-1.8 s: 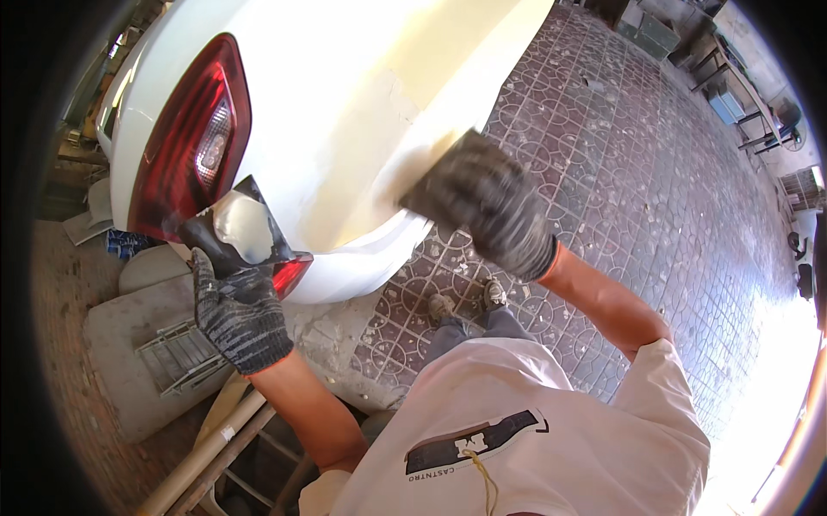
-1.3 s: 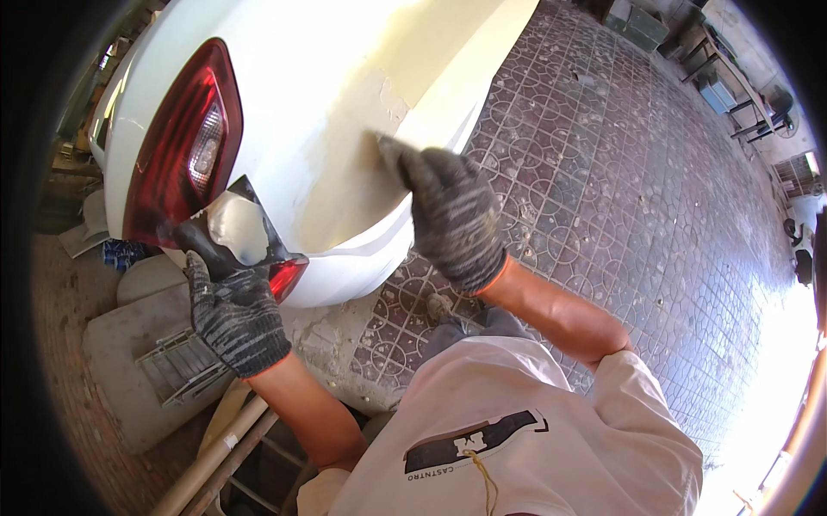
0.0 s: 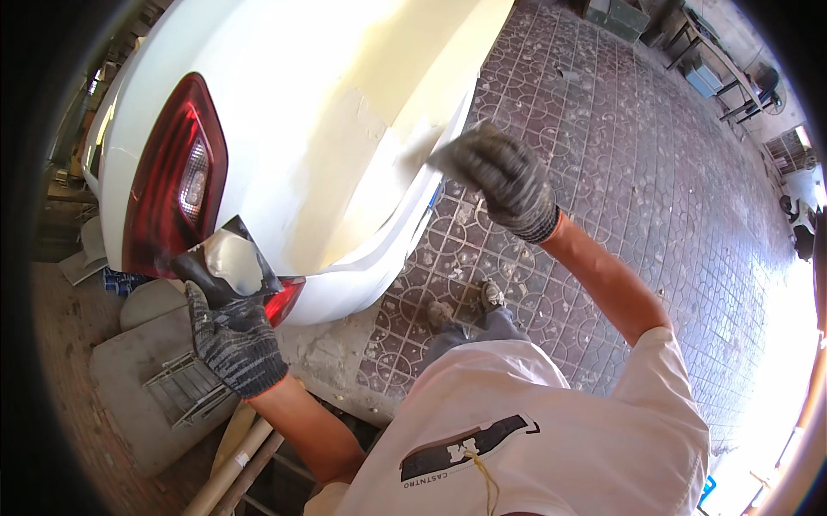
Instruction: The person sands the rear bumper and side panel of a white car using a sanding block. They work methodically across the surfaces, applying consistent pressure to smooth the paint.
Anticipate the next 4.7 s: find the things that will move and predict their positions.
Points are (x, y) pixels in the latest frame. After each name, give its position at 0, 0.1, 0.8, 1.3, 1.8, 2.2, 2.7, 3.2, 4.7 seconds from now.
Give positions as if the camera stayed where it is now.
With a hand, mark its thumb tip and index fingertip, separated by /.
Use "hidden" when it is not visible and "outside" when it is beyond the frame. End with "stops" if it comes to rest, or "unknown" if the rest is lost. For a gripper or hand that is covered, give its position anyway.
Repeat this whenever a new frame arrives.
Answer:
rectangular metal putty spreader: (459, 155) (456, 104) (365, 190) (317, 274) (426, 204) (384, 285) (369, 73) (360, 198) (406, 136)
metal scraper plate with blob of filler: (229, 264) (228, 263) (229, 258) (228, 254) (315, 307) (310, 284) (279, 271) (265, 276) (263, 289)
left hand: (199, 284)/(192, 261) (200, 281)/(192, 261) (241, 276)/(200, 265) (240, 271)/(199, 251) (284, 312)/(259, 298) (275, 295)/(256, 286) (262, 298)/(251, 282) (237, 308)/(236, 280) (268, 304)/(228, 297)
right hand: (465, 172)/(452, 151) (476, 138)/(466, 114) (386, 236)/(382, 192) (350, 305)/(331, 262) (442, 229)/(427, 202) (404, 295)/(364, 267) (400, 77)/(374, 72) (384, 230)/(349, 204) (439, 162)/(414, 131)

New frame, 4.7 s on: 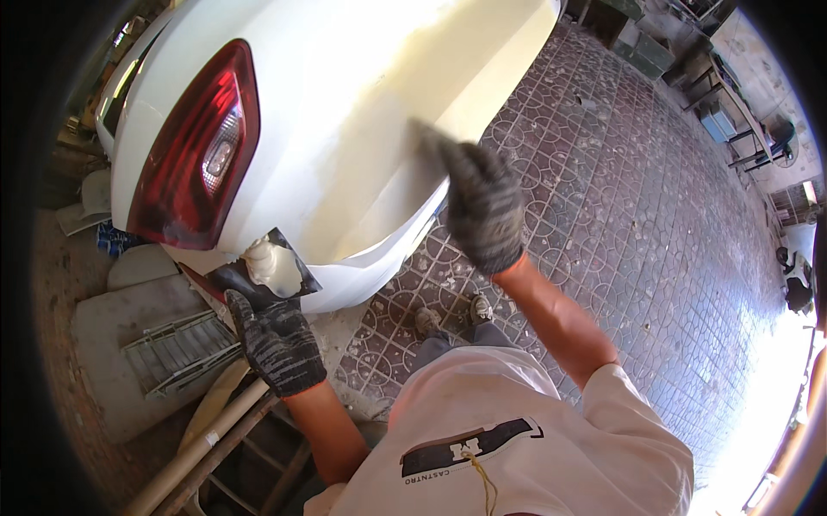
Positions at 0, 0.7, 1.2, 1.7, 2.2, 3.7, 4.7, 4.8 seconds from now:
rectangular metal putty spreader: (433, 142) (392, 239) (427, 97) (408, 113) (385, 127) (421, 162) (447, 116) (411, 90)
metal scraper plate with blob of filler: (265, 271) (304, 268) (268, 282) (278, 273) (283, 272) (273, 278) stops
left hand: (269, 287)/(227, 274) (279, 290)/(262, 278) (257, 314)/(235, 313) (250, 305)/(253, 276) (254, 306)/(257, 280) (255, 297)/(252, 277) (246, 302)/(241, 277) (244, 302)/(242, 276)
right hand: (460, 173)/(442, 139) (428, 282)/(393, 252) (461, 113)/(426, 96) (423, 121)/(400, 121) (401, 141)/(380, 139) (442, 188)/(413, 173) (459, 129)/(433, 117) (439, 97)/(417, 89)

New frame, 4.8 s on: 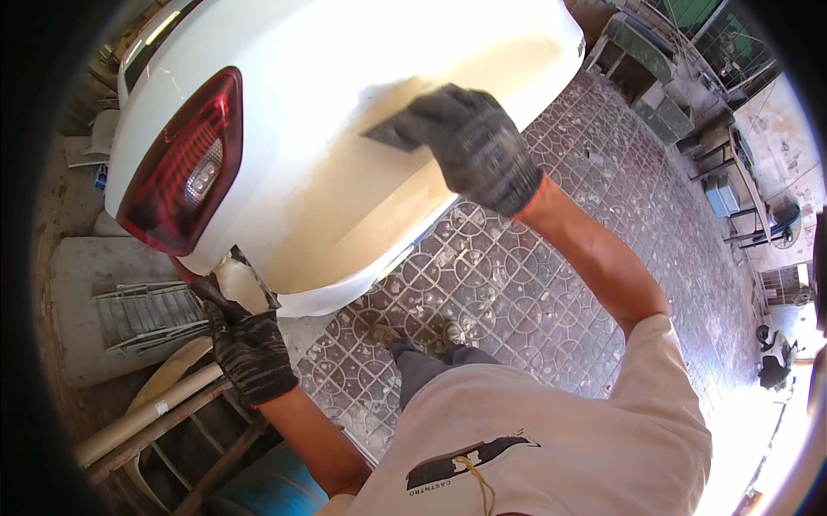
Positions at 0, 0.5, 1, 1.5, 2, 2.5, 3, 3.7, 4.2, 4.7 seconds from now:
rectangular metal putty spreader: (398, 128) (409, 191) (373, 124) (441, 164) (372, 118) (410, 187) (354, 158) (369, 194) (390, 95) (424, 186)
right hand: (425, 140)/(404, 129) (426, 216)/(400, 197) (406, 128)/(383, 116) (449, 188)/(424, 168) (409, 123)/(382, 107) (423, 209)/(390, 192) (370, 191)/(347, 167) (386, 228)/(362, 203) (425, 102)/(399, 91) (441, 215)/(414, 198)

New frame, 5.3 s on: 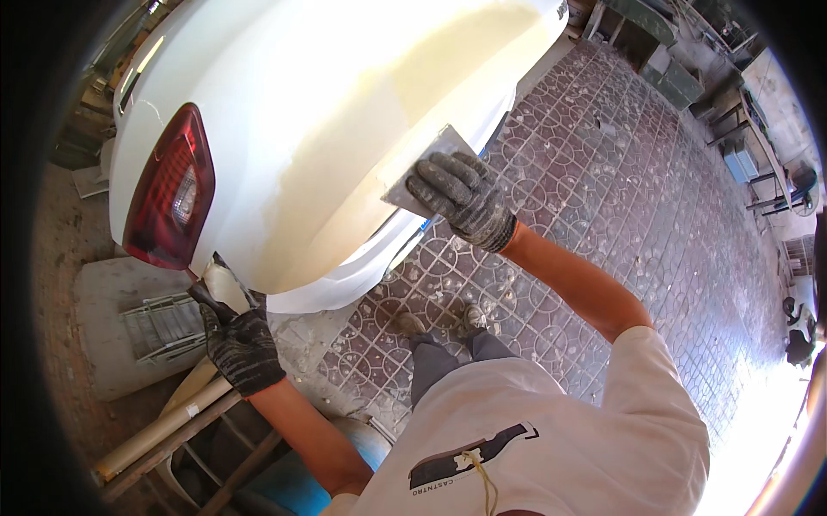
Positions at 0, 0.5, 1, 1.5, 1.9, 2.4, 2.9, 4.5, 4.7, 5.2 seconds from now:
rectangular metal putty spreader: (424, 172) (455, 94) (344, 202) (442, 125) (441, 161) (433, 115) (334, 227) (350, 213) (324, 243) (341, 264)
metal scraper plate with blob of filler: (226, 288) (230, 284) (234, 270) (226, 276) (223, 284) (224, 282) (223, 273) (228, 275) (229, 273) (260, 316)
left hand: (200, 302)/(204, 276) (207, 294)/(210, 269) (228, 278)/(215, 254) (217, 285)/(216, 263) (217, 295)/(212, 275) (217, 288)/(220, 266) (206, 286)/(215, 261) (226, 283)/(215, 265) (205, 281)/(214, 256) (254, 318)/(230, 298)
right hand: (433, 200)/(412, 180) (461, 120)/(461, 96) (356, 246)/(357, 210) (460, 160)/(450, 130) (468, 175)/(455, 148) (442, 150)/(442, 112) (352, 262)/(344, 217) (361, 249)/(364, 204) (340, 279)/(334, 236) (355, 299)/(345, 264)

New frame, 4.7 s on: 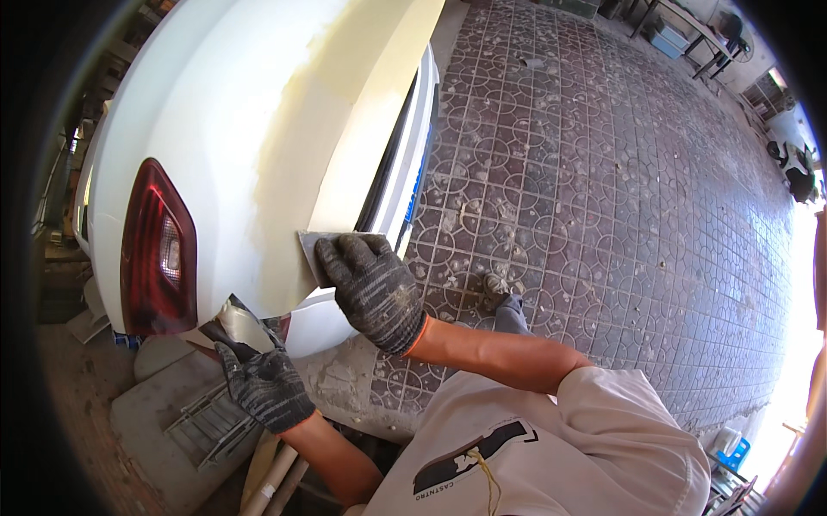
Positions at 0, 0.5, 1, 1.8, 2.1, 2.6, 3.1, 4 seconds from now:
rectangular metal putty spreader: (318, 254) (338, 255) (380, 262) (332, 221) (296, 298) (354, 168) (303, 94) (288, 93)
metal scraper plate with blob of filler: (240, 328) (287, 359) (316, 324) (284, 325) (297, 348) (313, 320) (320, 343) (313, 343)
left hand: (220, 344)/(221, 319) (283, 363)/(252, 354) (292, 340)/(273, 337) (258, 352)/(245, 324) (280, 370)/(265, 354) (277, 350)/(275, 332) (290, 359)/(281, 337) (287, 353)/(277, 333)
right hand: (346, 283)/(324, 242) (366, 285)/(342, 253) (394, 261)/(368, 243) (346, 248)/(312, 224) (329, 308)/(297, 299) (405, 118)/(364, 111) (334, 81)/(304, 85) (320, 81)/(299, 84)

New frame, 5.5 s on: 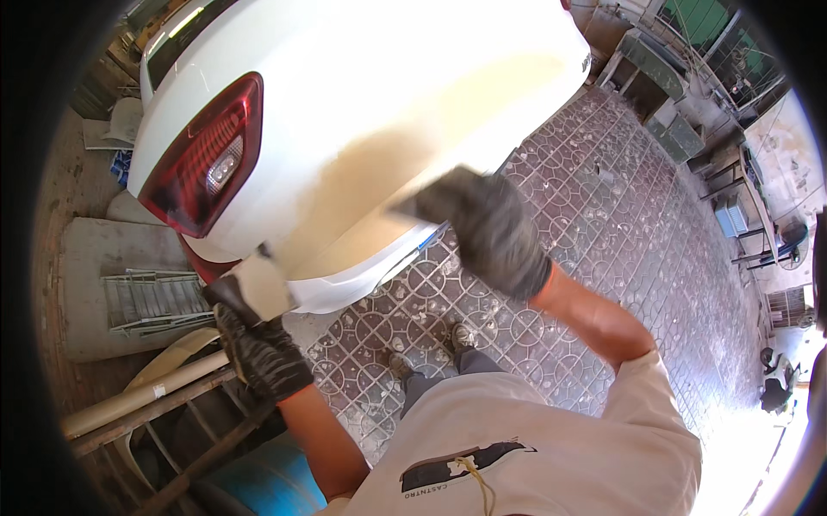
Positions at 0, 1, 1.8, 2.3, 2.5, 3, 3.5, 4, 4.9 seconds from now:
rectangular metal putty spreader: (420, 204) (374, 197) (428, 142) (438, 126) (456, 177) (414, 273) (483, 109) (421, 156) (310, 262)
metal scraper plate with blob of filler: (251, 289) (272, 294) (263, 292) (255, 294) (260, 291) (355, 301) (269, 288) (264, 286) (259, 283)
left hand: (231, 303)/(228, 291) (238, 285)/(250, 264) (232, 290)/(246, 267) (228, 290)/(241, 267) (227, 293)/(238, 268) (306, 288)/(319, 290) (254, 294)/(242, 276) (256, 283)/(250, 264) (243, 277)/(248, 260)
right hand: (443, 221)/(412, 203) (392, 214)/(366, 199) (446, 159)/(434, 143) (461, 147)/(440, 134) (461, 183)/(452, 175) (436, 304)/(412, 272) (500, 140)/(486, 117) (432, 190)/(427, 159) (300, 294)/(300, 256)

